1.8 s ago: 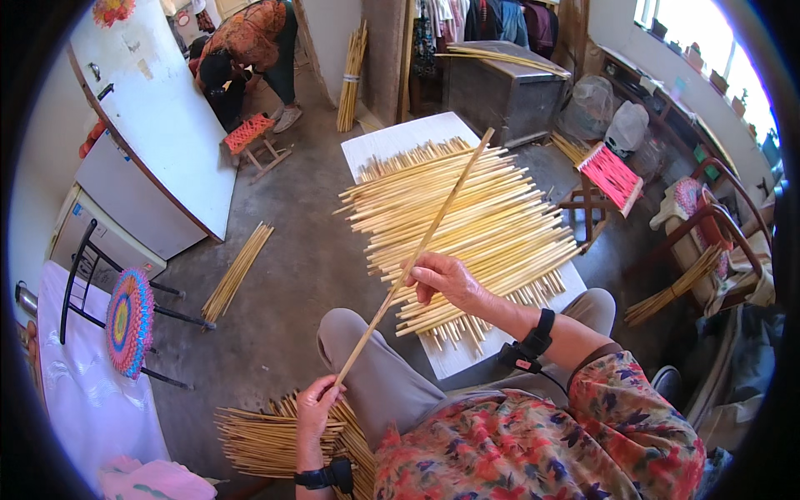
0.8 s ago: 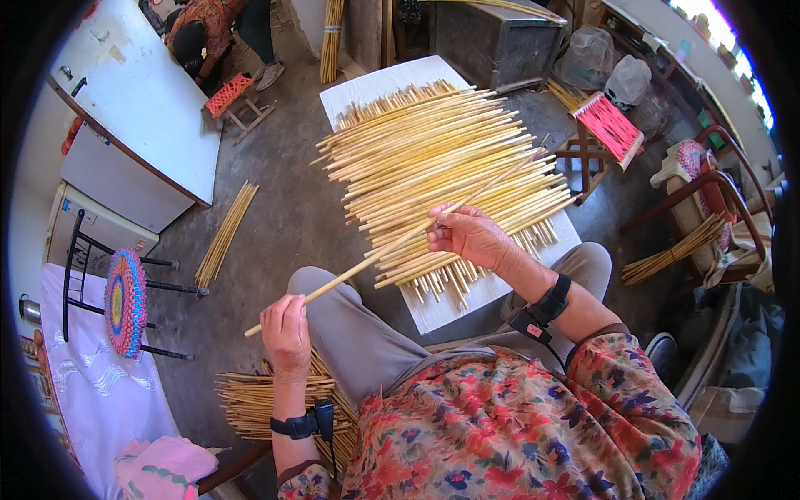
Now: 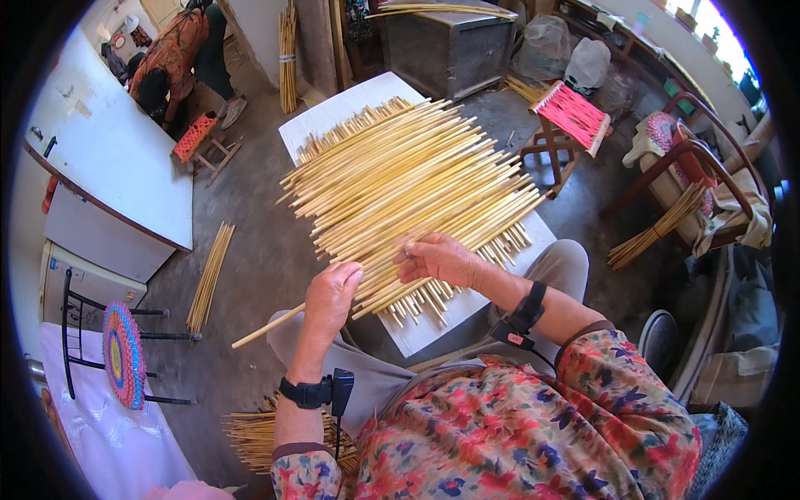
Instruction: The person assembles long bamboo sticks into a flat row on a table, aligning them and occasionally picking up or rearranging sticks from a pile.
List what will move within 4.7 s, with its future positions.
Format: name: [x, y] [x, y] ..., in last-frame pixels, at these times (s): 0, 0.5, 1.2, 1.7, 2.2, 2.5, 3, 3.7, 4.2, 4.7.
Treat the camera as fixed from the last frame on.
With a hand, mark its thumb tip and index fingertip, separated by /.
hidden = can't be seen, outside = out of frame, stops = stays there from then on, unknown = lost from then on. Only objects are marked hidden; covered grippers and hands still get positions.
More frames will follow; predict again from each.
long bamboo stick: [381, 265] [368, 263] [361, 271] [372, 252] [341, 252] [333, 256] [325, 256] [287, 334] [322, 334] [309, 291]
long bamboo stick: hidden hidden hidden hidden hidden hidden hidden [287, 334] [308, 353] [310, 298]
left hand: [360, 274]/[359, 267] [356, 275]/[354, 272] [363, 273]/[361, 265] [314, 432]/[317, 429] [338, 448]/[339, 449] [320, 431]/[321, 432] [315, 433]/[319, 428] [310, 412]/[307, 405] [299, 418]/[290, 414] [335, 437]/[322, 443]
right hand: [408, 246]/[397, 250] [381, 276]/[377, 265] [389, 260]/[388, 256] [415, 246]/[412, 243] [392, 247]/[389, 245] [385, 253]/[383, 251] [380, 254]/[377, 253] [307, 301]/[292, 304] [329, 313]/[326, 312] [345, 277]/[343, 275]

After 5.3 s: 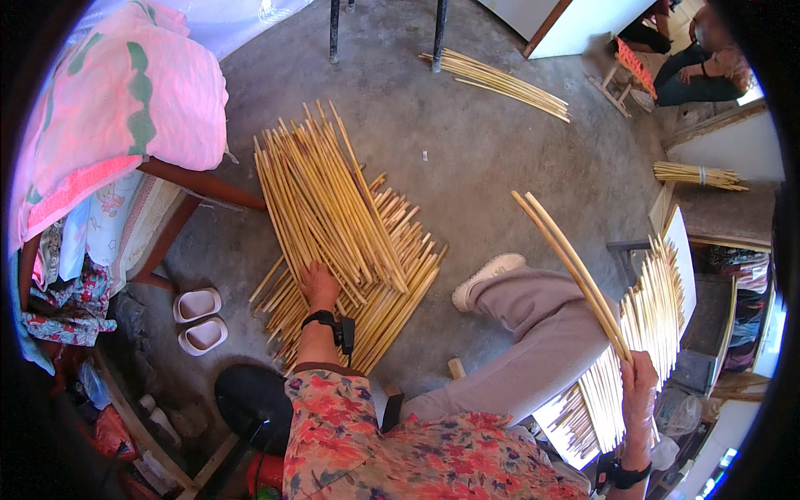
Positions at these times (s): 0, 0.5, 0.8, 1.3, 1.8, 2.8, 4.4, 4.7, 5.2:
long bamboo stick: [602, 302] [607, 301] [606, 297] [608, 298] [608, 298] [611, 294] [626, 295] [630, 299] [634, 310]
long bamboo stick: [592, 301] [596, 300] [595, 296] [597, 297] [597, 297] [600, 293] [613, 293] [619, 296] [622, 307]
long bamboo stick: hidden hidden hidden hidden hidden hidden [362, 190] [420, 181] [466, 182]
left hand: [329, 282]/[325, 265] [373, 249]/[354, 231] [379, 251]/[364, 232] [351, 266]/[348, 249] [348, 254]/[351, 244] [359, 250]/[361, 231] [362, 223]/[366, 222] [403, 226]/[408, 218] [428, 239]/[430, 230]
right hand: [626, 366]/[626, 362] [630, 367]/[630, 362] [629, 365]/[629, 360] [628, 366]/[628, 361] [628, 364]/[628, 361] [631, 363]/[631, 357] [636, 367]/[636, 364] [638, 370]/[637, 366] [638, 378]/[637, 374]

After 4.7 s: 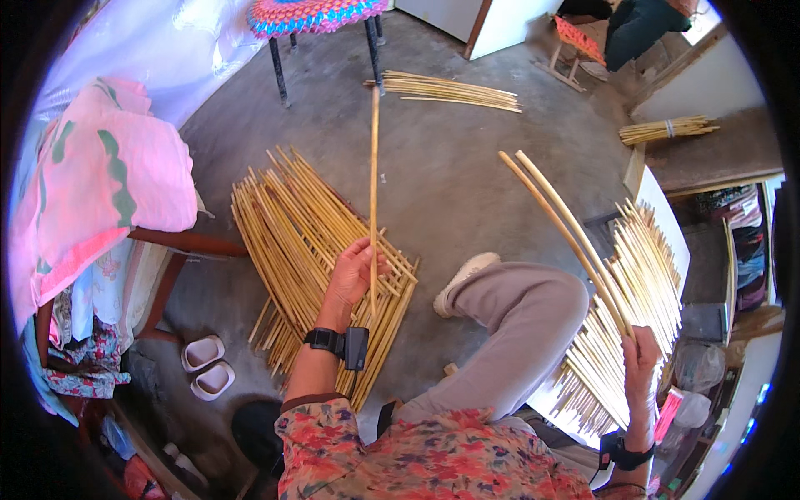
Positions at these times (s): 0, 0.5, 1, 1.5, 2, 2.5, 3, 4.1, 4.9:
long bamboo stick: [604, 271] [611, 281] [601, 282] [601, 272] [604, 271] [602, 274] [598, 275] [607, 321] [666, 351]
long bamboo stick: [591, 271] [597, 282] [588, 283] [588, 274] [590, 274] [588, 276] [586, 277] [605, 322] [663, 347]
long bamboo stick: [374, 204] [418, 196] [387, 208] [421, 192] stops
long bamboo stick: hidden hidden hidden hidden hidden hidden hidden [552, 133] [650, 355]
left hand: [369, 248]/[373, 240] [395, 255]/[397, 246] [397, 228]/[397, 228] [364, 263]/[360, 246] [362, 264]/[363, 248] [363, 257]/[364, 254] [365, 252]/[360, 250] [457, 227]/[463, 221] [604, 299]/[604, 294]
right hand: [627, 340]/[626, 337] [630, 348]/[629, 345] [625, 342]/[624, 339] [625, 336]/[624, 335] [628, 337]/[626, 336] [625, 336]/[624, 336] [623, 334]/[622, 332] [624, 355]/[632, 345] [640, 362]/[648, 359]

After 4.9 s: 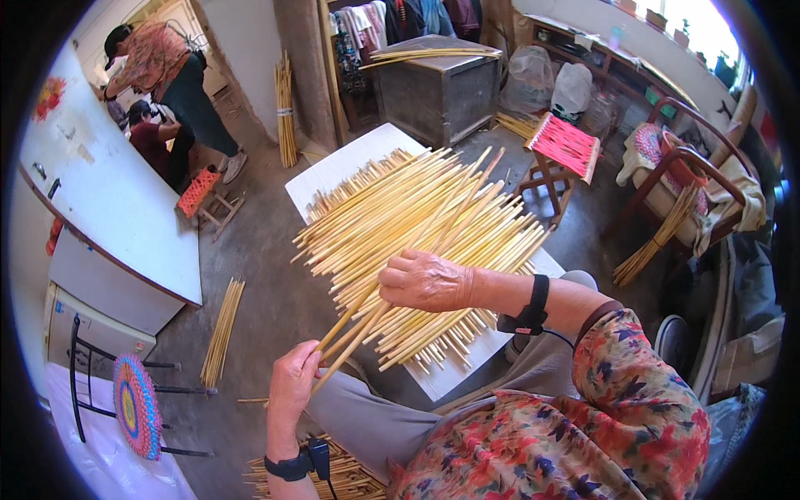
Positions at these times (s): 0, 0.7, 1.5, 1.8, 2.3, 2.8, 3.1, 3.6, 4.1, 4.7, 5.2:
long bamboo stick: [410, 249] [406, 234] [342, 243] [345, 240] [348, 241] [365, 242] [361, 236] [353, 210] [367, 187] stops
long bamboo stick: [402, 255] [398, 240] [339, 249] [340, 247] [344, 247] [361, 247] [358, 241] [348, 209] [360, 187] stops
long bamboo stick: [406, 278] [399, 247] [343, 253] [344, 249] [349, 251] [364, 251] [361, 244] [353, 217] [365, 193] stops
left hand: [318, 356]/[320, 348] [306, 301]/[303, 290] [326, 241]/[336, 239] [329, 242]/[336, 238] [322, 243]/[332, 239] [322, 247]/[332, 246] [324, 246]/[333, 245] [336, 247]/[348, 243] [355, 259]/[365, 257] [366, 264]/[372, 261] [367, 265]/[373, 262]
right hand: [401, 302]/[399, 293] [428, 236]/[426, 231] [378, 239]/[364, 222] [380, 234]/[371, 224] [374, 235]/[371, 231] [379, 248]/[360, 229] [375, 246]/[357, 227] [373, 214]/[358, 199] [376, 188]/[365, 180] stops

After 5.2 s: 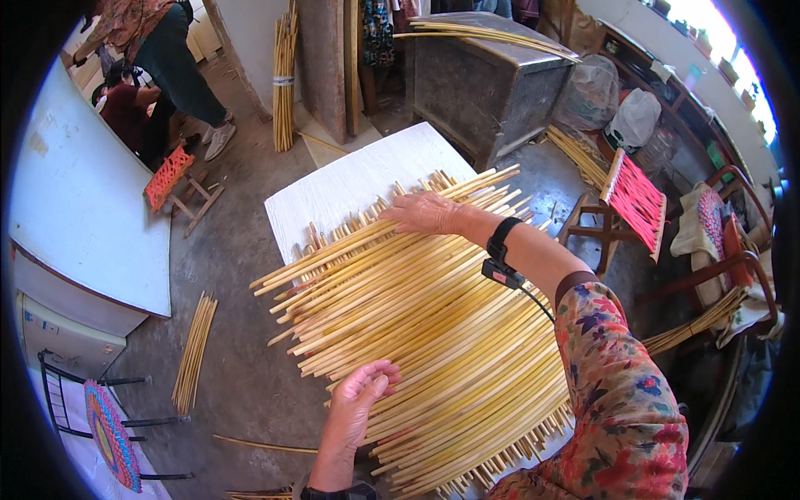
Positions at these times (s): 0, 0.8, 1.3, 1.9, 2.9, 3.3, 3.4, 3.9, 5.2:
long bamboo stick: [385, 225] [364, 196] stops
long bamboo stick: [376, 222] [355, 194] [354, 194] [350, 196] [350, 190] stops
long bamboo stick: [381, 230] [359, 198] [358, 198] [354, 199] [353, 192] [339, 316] [350, 341] [387, 336] [393, 335]
left hand: [382, 378]/[389, 365] [401, 385]/[403, 369] [403, 383]/[406, 368] [408, 381]/[409, 367] [408, 378]/[408, 366] [337, 347]/[347, 327] [329, 347]/[342, 328] [328, 356]/[339, 348] [351, 350]/[361, 341]
right hand: [395, 231]/[382, 216] [380, 195]/[367, 182] [392, 185]/[379, 181] [389, 181]/[381, 182] [379, 182]/[376, 178] [377, 294]/[372, 285] [385, 324]/[379, 315] [449, 308]/[433, 308] [477, 299]/[466, 320]

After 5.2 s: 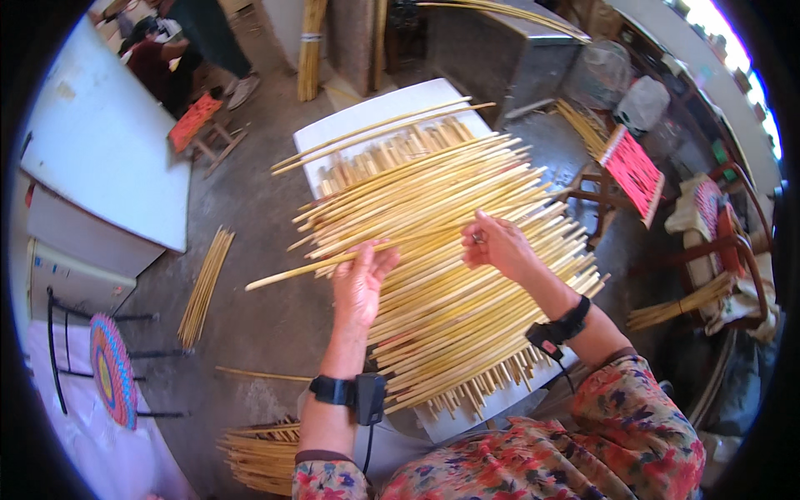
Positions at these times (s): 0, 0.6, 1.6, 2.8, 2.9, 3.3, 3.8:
long bamboo stick: [406, 239] [402, 237] [408, 161] stops
left hand: [369, 247]/[379, 242] [375, 243]/[385, 238] [400, 266]/[412, 266] stops
right hand: [480, 215]/[470, 235] [444, 234]/[438, 227] [425, 154]/[426, 151] stops

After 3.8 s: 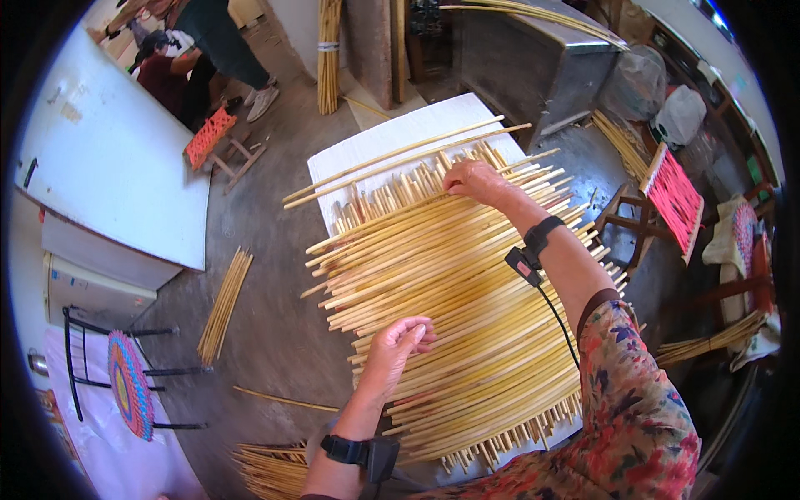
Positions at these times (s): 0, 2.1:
long bamboo stick: [431, 199] [393, 193]
left hand: [423, 328]/[431, 323] [380, 208]/[378, 206]

